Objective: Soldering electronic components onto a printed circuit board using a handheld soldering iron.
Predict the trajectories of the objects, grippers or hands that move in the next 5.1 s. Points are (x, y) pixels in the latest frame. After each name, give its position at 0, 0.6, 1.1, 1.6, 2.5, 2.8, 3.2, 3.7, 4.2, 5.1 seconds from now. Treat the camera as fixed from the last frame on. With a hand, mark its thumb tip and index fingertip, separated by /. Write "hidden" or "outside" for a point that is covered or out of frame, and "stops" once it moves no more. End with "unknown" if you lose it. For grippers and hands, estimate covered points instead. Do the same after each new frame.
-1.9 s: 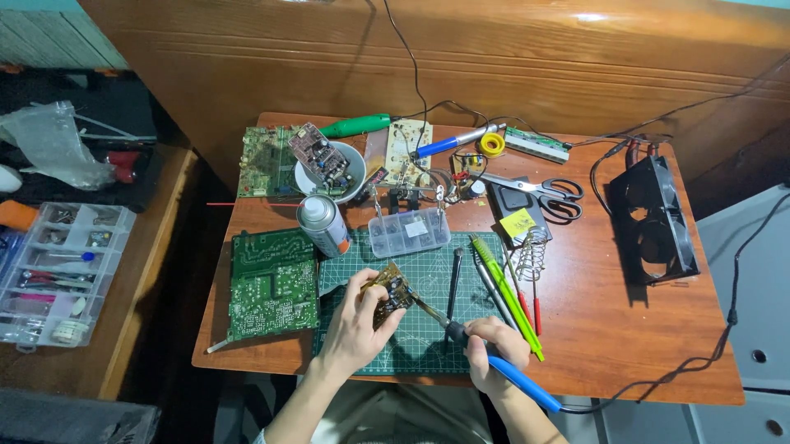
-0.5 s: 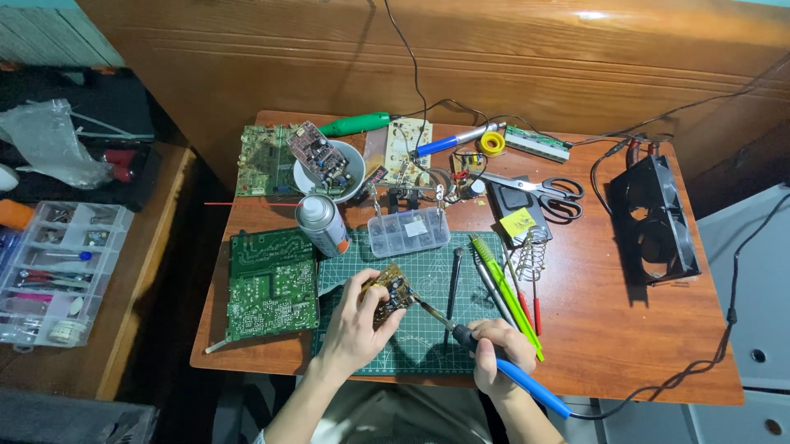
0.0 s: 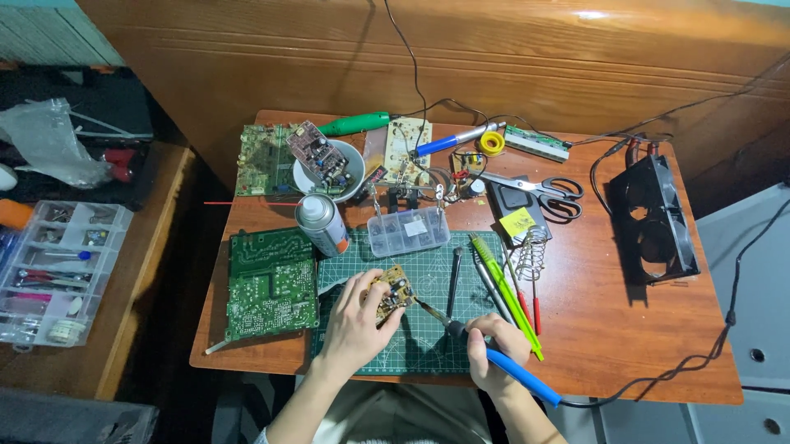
left hand: (400, 309)/(386, 294) (402, 314)/(391, 285) (402, 310)/(394, 285) (402, 310)/(395, 283) (401, 311)/(396, 286) (401, 311)/(396, 285) (402, 315)/(398, 288) (402, 319)/(403, 284) (405, 320)/(400, 280) (399, 318)/(392, 284)
right hand: (473, 330)/(471, 338) (457, 333)/(457, 341) (461, 333)/(459, 341) (469, 329)/(463, 337) (468, 330)/(464, 340) (465, 332)/(461, 340) (475, 330)/(470, 340) (468, 330)/(464, 341) (474, 332)/(469, 343) (478, 338)/(469, 344)

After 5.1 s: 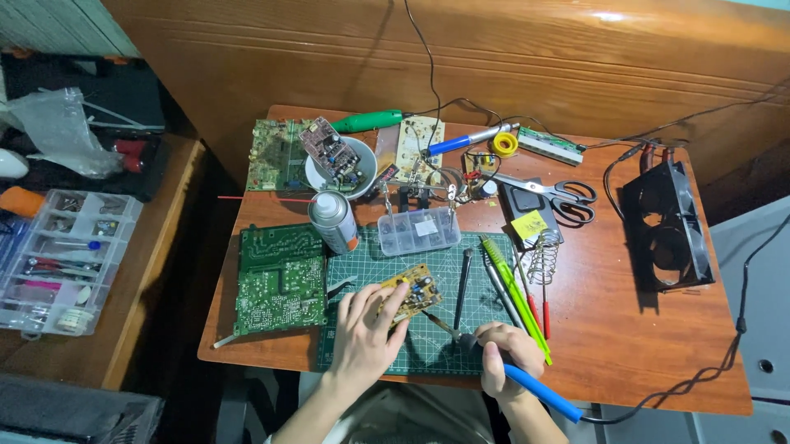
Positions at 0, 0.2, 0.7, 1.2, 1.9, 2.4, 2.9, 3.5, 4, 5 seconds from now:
blue-handled soldering iron: (509, 370) (504, 369) (495, 366) (492, 366) (494, 367) (491, 364) (492, 365) (494, 367) (491, 366) (498, 371)
right hand: (489, 342)/(479, 347) (485, 339)/(476, 346) (473, 335)/(467, 344) (473, 336)/(466, 343) (475, 337)/(468, 345) (473, 334)/(469, 345) (472, 334)/(469, 346) (475, 338)/(469, 346) stops

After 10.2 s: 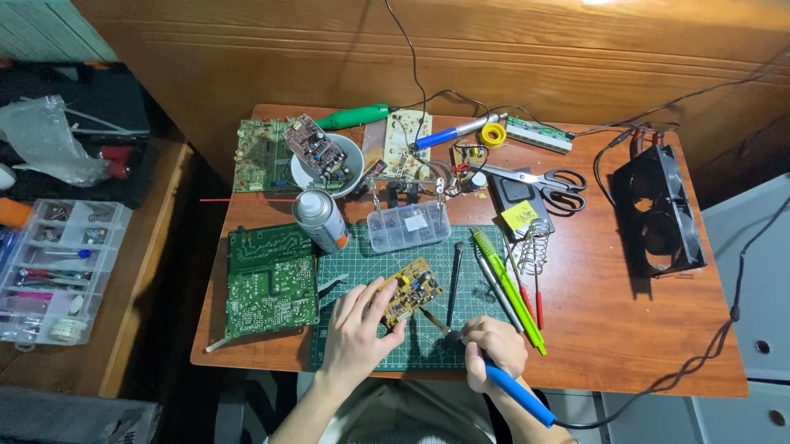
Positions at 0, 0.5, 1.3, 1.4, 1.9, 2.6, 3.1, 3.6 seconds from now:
left hand: (401, 318)/(393, 283) (401, 318)/(393, 282) (402, 318)/(393, 281) (402, 317)/(393, 280) (401, 325)/(399, 289) (401, 324)/(405, 298) (401, 316)/(407, 292) (400, 318)/(412, 295)

